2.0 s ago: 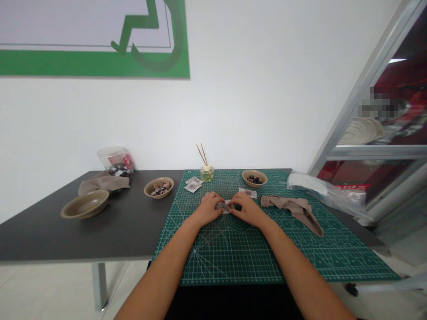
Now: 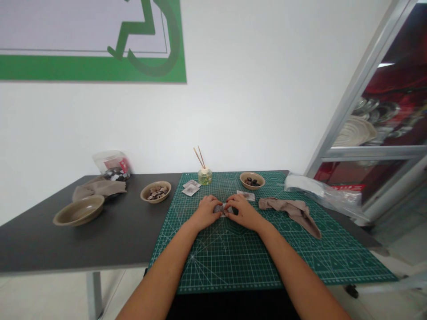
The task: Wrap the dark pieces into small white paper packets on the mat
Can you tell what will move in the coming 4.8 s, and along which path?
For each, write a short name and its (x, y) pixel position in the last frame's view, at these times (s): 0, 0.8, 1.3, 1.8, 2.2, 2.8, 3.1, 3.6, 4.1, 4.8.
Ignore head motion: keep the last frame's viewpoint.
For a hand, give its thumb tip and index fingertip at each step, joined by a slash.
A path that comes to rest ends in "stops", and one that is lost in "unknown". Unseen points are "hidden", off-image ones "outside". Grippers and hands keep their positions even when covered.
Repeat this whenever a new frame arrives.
left hand: (220, 213)/(223, 206) (221, 213)/(224, 206) (220, 213)/(223, 206) (217, 210)/(223, 206) (214, 210)/(223, 206) stops

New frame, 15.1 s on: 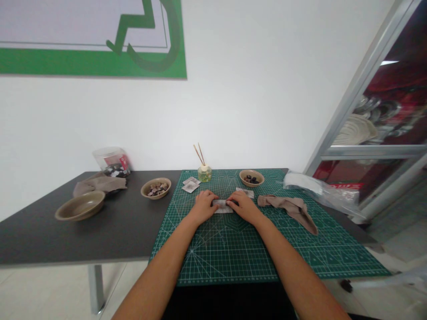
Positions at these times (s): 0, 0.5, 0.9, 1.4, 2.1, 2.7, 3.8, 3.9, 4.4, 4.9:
small white paper packet: (222, 206) (222, 207) (233, 192) stops
small white paper packet: (189, 188) (198, 188) (210, 196) (223, 204) stops
left hand: (217, 204)/(218, 199) (205, 198)/(206, 191) (210, 200)/(212, 197) (218, 208)/(222, 203) stops
right hand: (227, 203)/(227, 205) (226, 205)/(224, 206) (232, 197)/(232, 197) (227, 205)/(226, 205) (230, 203)/(228, 203) (228, 207)/(226, 205) (229, 205)/(226, 204) (230, 203)/(228, 203) (229, 206)/(225, 205) (229, 205)/(224, 204)

